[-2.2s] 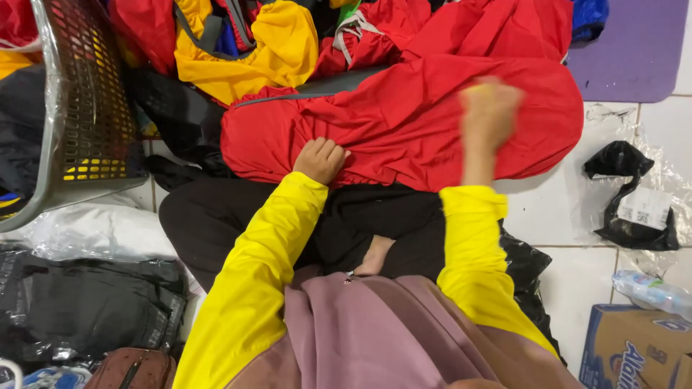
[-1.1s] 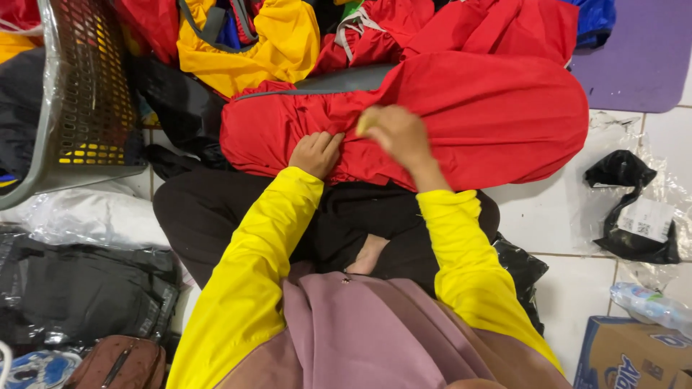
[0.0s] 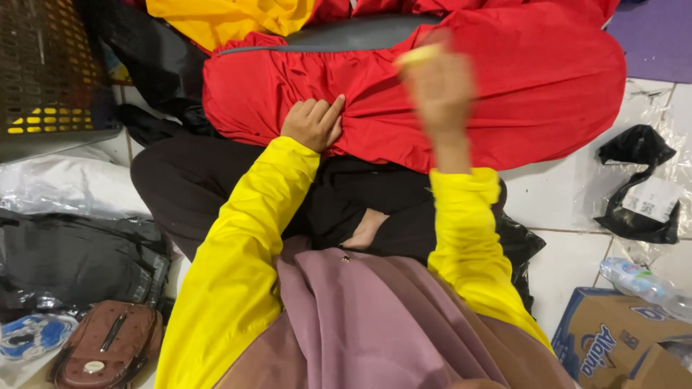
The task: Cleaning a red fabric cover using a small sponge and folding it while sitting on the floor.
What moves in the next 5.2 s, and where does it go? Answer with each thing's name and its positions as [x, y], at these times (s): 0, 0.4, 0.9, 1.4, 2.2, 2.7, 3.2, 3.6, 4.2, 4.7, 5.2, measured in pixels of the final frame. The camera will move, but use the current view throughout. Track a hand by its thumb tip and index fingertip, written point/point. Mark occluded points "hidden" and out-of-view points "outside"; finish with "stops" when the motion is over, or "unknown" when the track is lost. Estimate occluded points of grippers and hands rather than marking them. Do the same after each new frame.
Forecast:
red fabric cover: [416, 95] [421, 96] [424, 92] [420, 88] [409, 94] [412, 99] [408, 94] stops
small yellow sponge: [419, 57] [578, 47] [470, 37] [378, 104] [500, 67] [446, 89] [411, 89] [576, 73] [592, 95] [458, 51] [410, 84]
left hand: [340, 115]/[342, 96] [341, 115]/[343, 99] [335, 115]/[342, 97] [336, 111]/[341, 94] [397, 108]/[402, 94] [400, 122]/[390, 119] [396, 118]/[387, 116] [395, 117]/[389, 115] [393, 118]/[389, 115] [393, 117]/[386, 117] [394, 114]/[386, 111]
right hand: [419, 63]/[428, 72] [577, 39]/[609, 33] [456, 43]/[455, 41] [367, 113]/[375, 86] [494, 69]/[519, 56] [444, 95]/[442, 86] [418, 96]/[428, 92] [561, 60]/[575, 59] [593, 82]/[608, 80] [459, 59]/[467, 62] [410, 89]/[424, 80]

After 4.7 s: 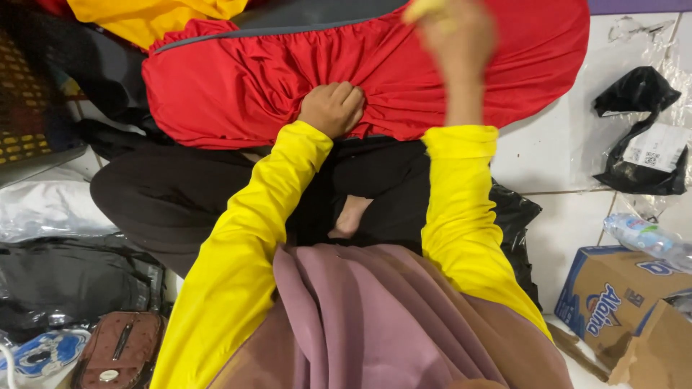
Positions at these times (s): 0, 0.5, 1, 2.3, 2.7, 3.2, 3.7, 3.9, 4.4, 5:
red fabric cover: [370, 73] [373, 75] [345, 70] [336, 78] [336, 73] [322, 74] [323, 79] [323, 77] [335, 82] [340, 85]
small yellow sponge: [426, 10] [377, 57] [454, 6] [258, 38] outside [216, 1] [177, 100] [208, 154] [187, 143] [281, 137]
left hand: [363, 96]/[355, 97] [362, 93]/[354, 90] [221, 51]/[264, 39] [241, 70]/[241, 75] [244, 75]/[246, 83] [239, 75]/[237, 83] [158, 58]/[158, 59] [160, 57]/[161, 57] [158, 48]/[152, 42] [290, 99]/[284, 74]
right hand: [429, 19]/[439, 21] [376, 62]/[391, 50] [443, 9]/[460, 7] [248, 51]/[268, 58] outside/[252, 2] outside [205, 105]/[170, 93] [229, 147]/[199, 141] [200, 143]/[183, 137] [298, 144]/[284, 133]

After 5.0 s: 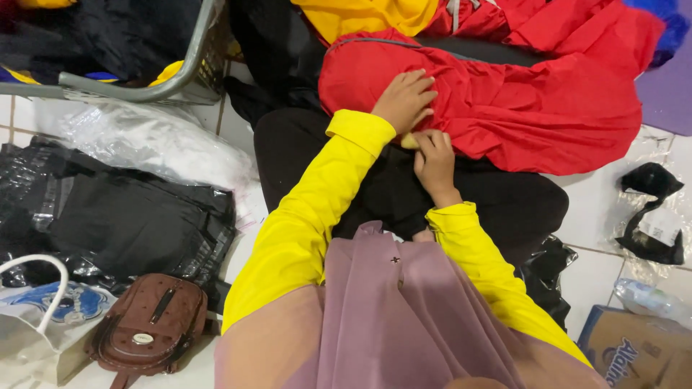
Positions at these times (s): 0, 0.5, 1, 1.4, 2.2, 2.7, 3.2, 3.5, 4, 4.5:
red fabric cover: [481, 110] [486, 110] [484, 108] [487, 111] [488, 113] [492, 109] [481, 111] [485, 112] [489, 111] [501, 113]
small yellow sponge: [410, 140] [441, 143] [475, 127] [472, 147] [520, 140] [488, 126] [517, 121] [551, 141] [508, 136] [529, 137]
left hand: [430, 112]/[434, 92] [421, 97]/[422, 86] [451, 145]/[467, 132] [456, 154]/[448, 138] [459, 145]/[460, 135] [453, 102]/[452, 96] [446, 93]/[454, 94] [448, 93]/[455, 96] [448, 94]/[456, 96] [516, 137]/[535, 114]
right hand: [422, 150]/[415, 137] [450, 159]/[446, 143] [474, 143]/[482, 132] [460, 156]/[472, 155] [517, 141]/[527, 144] [491, 129]/[499, 132] [512, 130]/[521, 129] [546, 147]/[554, 145] [505, 144]/[516, 139] [530, 138]/[537, 137]

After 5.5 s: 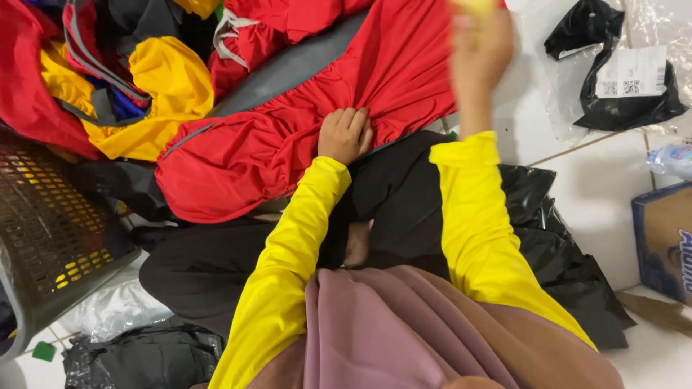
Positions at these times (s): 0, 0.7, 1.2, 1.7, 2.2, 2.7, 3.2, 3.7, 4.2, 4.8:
red fabric cover: [341, 108] [358, 104] [349, 109] [342, 107] [340, 107] [337, 115] [323, 119] [313, 118] [324, 112] [323, 113]
small yellow sponge: [476, 9] [324, 74] [382, 29] [479, 28] [520, 22] [543, 28] [461, 27] [363, 90] [306, 121] [314, 110]
left hand: [367, 121]/[364, 109] [362, 122]/[361, 105] [363, 121]/[362, 107] [365, 119]/[360, 104] [366, 118]/[359, 101] [366, 116]/[358, 99] [366, 116]/[357, 102] [324, 125]/[311, 110] [305, 133]/[279, 107] [302, 133]/[278, 111]
right hand: [450, 31]/[463, 24] [332, 70]/[341, 58] [388, 42]/[400, 48] [473, 31]/[483, 35] [508, 26]/[523, 22] [528, 22]/[548, 16] [446, 39]/[462, 32] [366, 103]/[370, 82] [312, 129]/[312, 105] [317, 113]/[320, 86]

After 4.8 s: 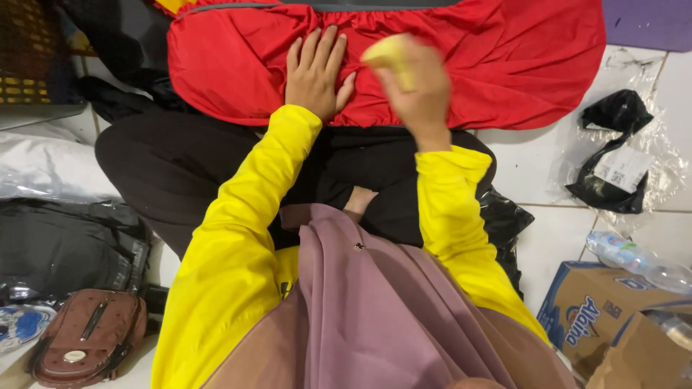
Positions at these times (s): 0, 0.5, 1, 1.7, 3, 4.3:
red fabric cover: [387, 65] [385, 66] [378, 67] [375, 68] [377, 60] [357, 70]
small yellow sponge: [390, 57] [478, 43] [524, 48] [399, 92] outside [465, 34]
left hand: [354, 75]/[344, 36] [349, 73]/[338, 37] [345, 75]/[334, 38] [348, 75]/[334, 39] [374, 118]/[382, 104] [361, 134]/[361, 115]
right hand: [391, 62]/[415, 36] [470, 45]/[499, 34] [505, 49]/[522, 47] [403, 101]/[419, 100] [381, 7]/[389, 11] [457, 38]/[466, 44]

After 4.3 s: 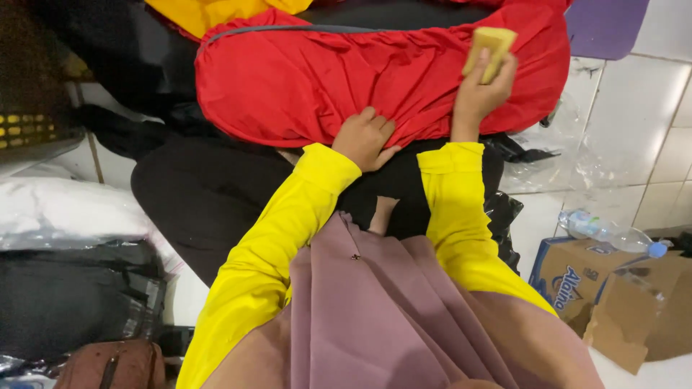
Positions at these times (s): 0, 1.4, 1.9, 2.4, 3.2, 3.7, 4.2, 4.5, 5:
red fabric cover: [384, 84] [391, 90] [387, 91] [386, 93] [394, 84] [386, 78] [387, 79] [391, 83] [405, 81]
small yellow sponge: [490, 52] [411, 86] [411, 86] [411, 86] [414, 65] [409, 73] [403, 78] [520, 64] [561, 83]
torn black and clear plastic packaging with label: [530, 146] [541, 149] [603, 132] [636, 115] stops
left hand: [390, 144]/[389, 126] [380, 114]/[400, 100] [381, 115]/[398, 100] [383, 118]/[400, 101] [377, 106]/[379, 79] [356, 85]/[360, 86] [375, 101]/[385, 88] [375, 98]/[379, 98] [385, 114]/[387, 110]
right hand: [482, 55]/[487, 60] [486, 160]/[500, 143] [566, 156]/[586, 143] [528, 180]/[549, 181] [421, 82]/[419, 74] [412, 90]/[419, 88] [406, 88]/[413, 89] [516, 58]/[540, 57] [562, 77]/[579, 78]

